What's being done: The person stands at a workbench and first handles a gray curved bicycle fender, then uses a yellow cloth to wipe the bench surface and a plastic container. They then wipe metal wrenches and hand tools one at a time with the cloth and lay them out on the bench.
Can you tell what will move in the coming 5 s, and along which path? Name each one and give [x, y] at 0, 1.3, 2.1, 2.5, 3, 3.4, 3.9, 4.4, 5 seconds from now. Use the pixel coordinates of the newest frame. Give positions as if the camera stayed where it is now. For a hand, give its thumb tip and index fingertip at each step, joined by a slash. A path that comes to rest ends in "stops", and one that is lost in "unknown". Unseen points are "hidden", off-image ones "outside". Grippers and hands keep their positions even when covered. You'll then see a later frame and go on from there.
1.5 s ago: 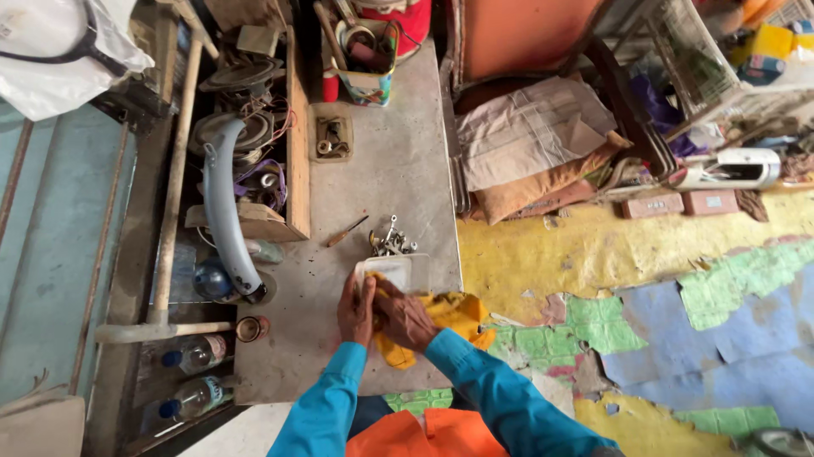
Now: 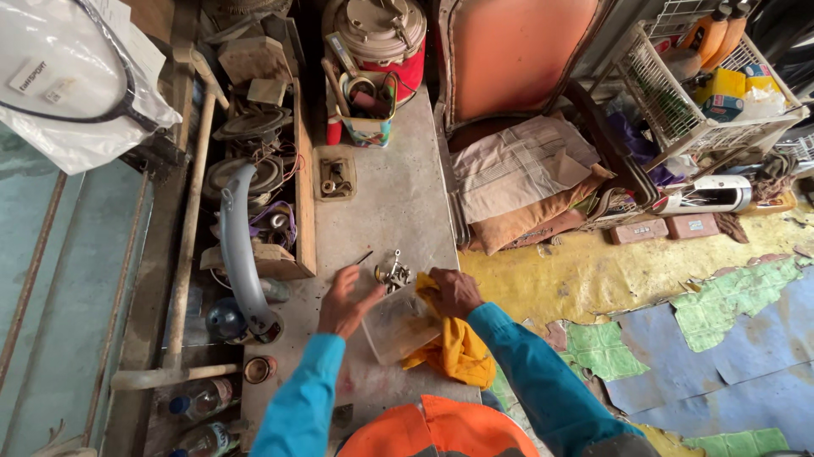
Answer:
clear plastic container: [401, 326] [393, 307] [395, 319] [399, 299] [384, 302] [374, 289] [365, 243] [352, 249] [337, 318]
yellow cloth: [458, 343] [449, 339] [445, 332] [446, 331] [452, 332] [435, 338] [437, 343] [437, 344] [431, 337]
left hand: [384, 294]/[367, 273] [372, 273]/[371, 264] [392, 278]/[388, 271] [382, 270]/[373, 262] [361, 274]/[352, 267] [352, 270]/[345, 275] [355, 250]/[353, 257] [347, 267]/[325, 275] [348, 334]/[346, 325]
right hand: [421, 288]/[431, 280] [420, 305]/[421, 289] [417, 287]/[423, 272] [416, 275]/[424, 275] [404, 320]/[411, 315] [412, 336]/[421, 335] [434, 352]/[440, 350] [431, 355]/[437, 353] [428, 343]/[435, 330]

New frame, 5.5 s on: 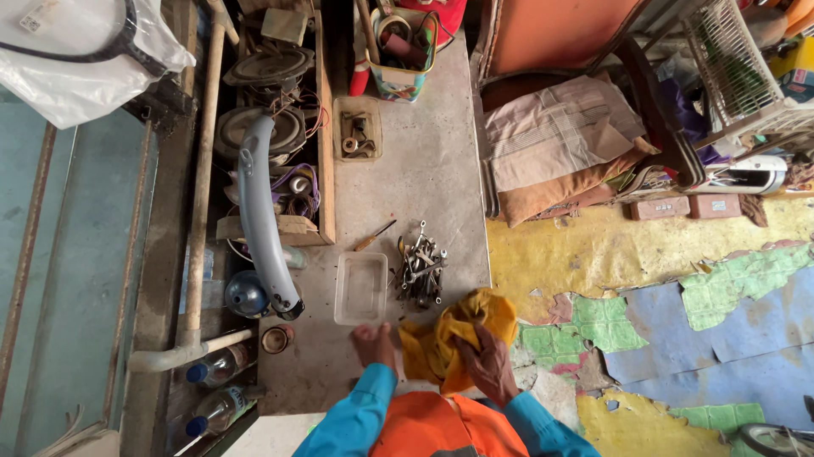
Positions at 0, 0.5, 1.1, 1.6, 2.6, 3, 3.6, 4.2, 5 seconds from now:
metal wrench: hidden hidden [423, 313] [428, 339] [429, 341] [433, 316] [430, 310] [429, 299] [432, 311]
left hand: [384, 315]/[367, 317] [419, 279]/[416, 264] [420, 305]/[418, 305] [441, 344]/[443, 340] [437, 333]/[445, 332] [437, 313]/[429, 313] [423, 291]/[427, 291] [410, 274]/[413, 272] [426, 293]/[431, 291]
right hand: [459, 341]/[462, 336] [461, 338]/[460, 330] [462, 305]/[453, 309] [458, 301]/[457, 313] [452, 312]/[443, 314] [437, 322]/[441, 332] [451, 320]/[441, 328] [474, 314]/[461, 320] [441, 318]/[437, 319]

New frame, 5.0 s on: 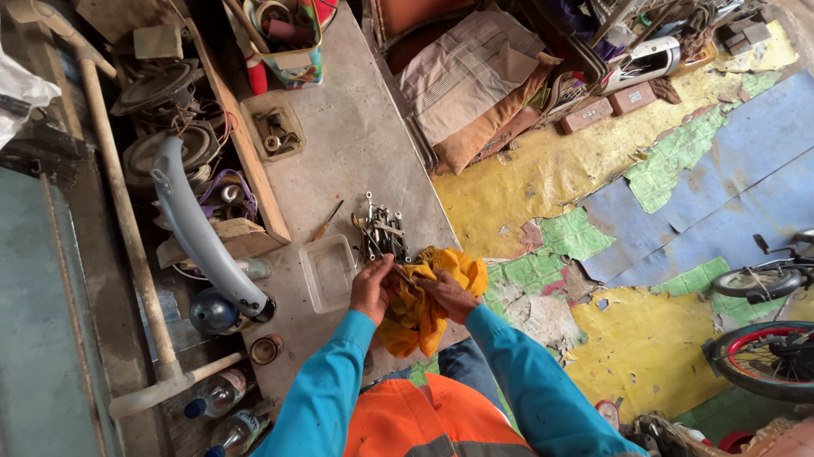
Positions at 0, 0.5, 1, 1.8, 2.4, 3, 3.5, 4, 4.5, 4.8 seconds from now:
metal wrench: [398, 269] [399, 265] [394, 275] [338, 268] hidden hidden [348, 271] stops
small metal wrench: hidden hidden hidden hidden hidden [405, 257] [414, 269] [414, 291] [415, 278] [409, 288]
left hand: [388, 256]/[393, 254] [395, 260]/[399, 252] [395, 258]/[395, 267] [345, 268]/[336, 258] [385, 227]/[393, 215] [410, 245]/[408, 238] [421, 282]/[423, 273] [422, 293]/[423, 287] [416, 285]/[412, 281] [409, 273]/[409, 271]
right hand: [411, 273]/[408, 277] [408, 278]/[408, 279] [400, 281]/[412, 286] [430, 283]/[435, 292] [435, 294]/[434, 298] [435, 279]/[433, 284] [428, 262]/[426, 267] [440, 260]/[433, 270] [421, 279]/[415, 278] [406, 296]/[406, 294]

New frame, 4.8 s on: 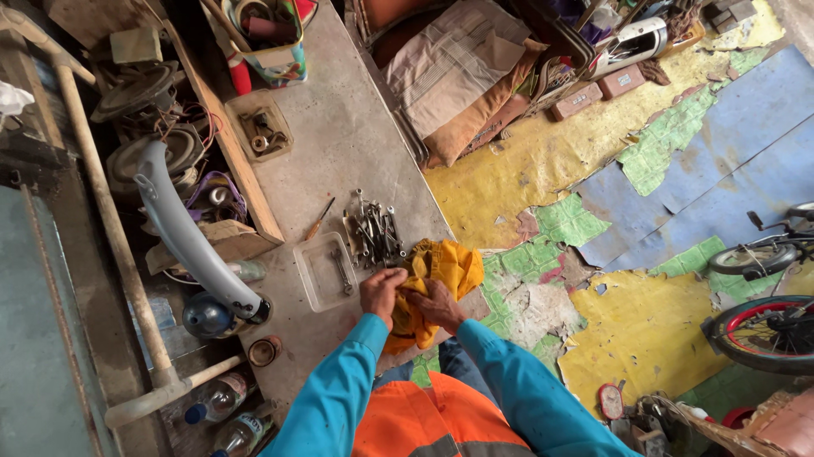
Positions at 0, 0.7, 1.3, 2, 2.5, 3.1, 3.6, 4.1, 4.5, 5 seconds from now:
small metal wrench: [404, 282] [354, 273] [335, 270] hidden hidden [335, 273] stops
thin dark metal tool: hidden hidden hidden hidden hidden [399, 259] [406, 274] [418, 254] [415, 257] [409, 264]
left hand: [404, 267]/[404, 265] [364, 259]/[361, 262] [343, 268]/[340, 266] [369, 234]/[364, 238] [375, 236]/[368, 242] [399, 273]/[402, 266] [409, 292]/[407, 285] [403, 284]/[402, 283] [395, 279]/[399, 287] [390, 276]/[402, 292]
right hand: [402, 290]/[401, 288] [412, 292]/[413, 288] [437, 289]/[440, 280] [439, 293]/[436, 288] [437, 299]/[435, 296] [408, 273]/[401, 269] [417, 262]/[414, 265] [411, 265]/[407, 267] [420, 253]/[416, 252] [421, 252]/[418, 253]

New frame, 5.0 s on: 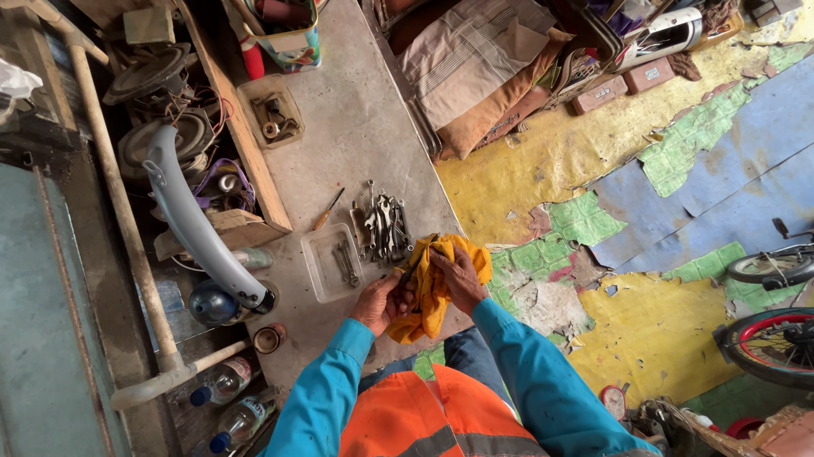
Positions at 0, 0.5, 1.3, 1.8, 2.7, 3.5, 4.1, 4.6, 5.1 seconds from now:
thin dark metal tool: [417, 259] [417, 266] [414, 275] [374, 287] [333, 266] stops
wooden-handled screwdriver: [328, 208] [328, 208] [328, 208] [328, 208] [328, 208] [330, 210] [327, 204] [328, 267] [330, 268]
left hand: [397, 270]/[408, 287] [403, 277]/[407, 283] [414, 289]/[406, 282] [373, 274]/[378, 275] [339, 274]/[335, 283] [336, 216]/[327, 212] [331, 214]/[330, 218] [335, 276]/[324, 275] [399, 236]/[381, 238]
right hand: [430, 248]/[426, 248] [431, 249]/[428, 249] [433, 251]/[429, 250] [417, 278]/[420, 279] [440, 281]/[439, 280] [444, 290]/[444, 289] [429, 285]/[428, 288] [431, 281]/[429, 281] [435, 278]/[440, 270]

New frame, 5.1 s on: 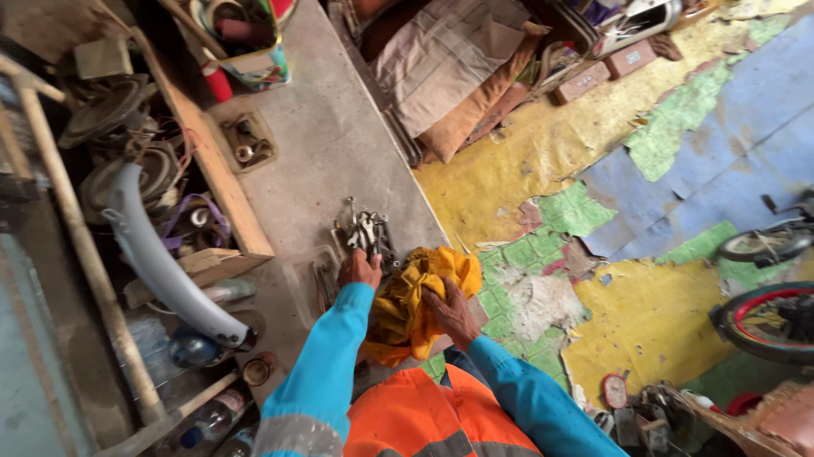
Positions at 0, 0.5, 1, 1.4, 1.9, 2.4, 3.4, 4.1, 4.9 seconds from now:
small dark pliers: hidden hidden [389, 290] [389, 299] [374, 285] [393, 285] [346, 298] [316, 289] [317, 297]
left hand: [383, 249]/[365, 253] [378, 245]/[369, 246] [391, 297]/[387, 290] [396, 303]/[401, 297] [382, 291]/[383, 288] [405, 302]/[397, 292] [345, 289]/[348, 293] [337, 283]/[318, 275] [407, 250]/[394, 248]
right hand: [422, 291]/[427, 281] [430, 291]/[429, 284] [405, 268]/[407, 270] [408, 276]/[405, 281] [428, 272]/[420, 269] [402, 272]/[402, 276] [393, 303]/[402, 307] [431, 298]/[437, 301] [444, 310]/[455, 292]

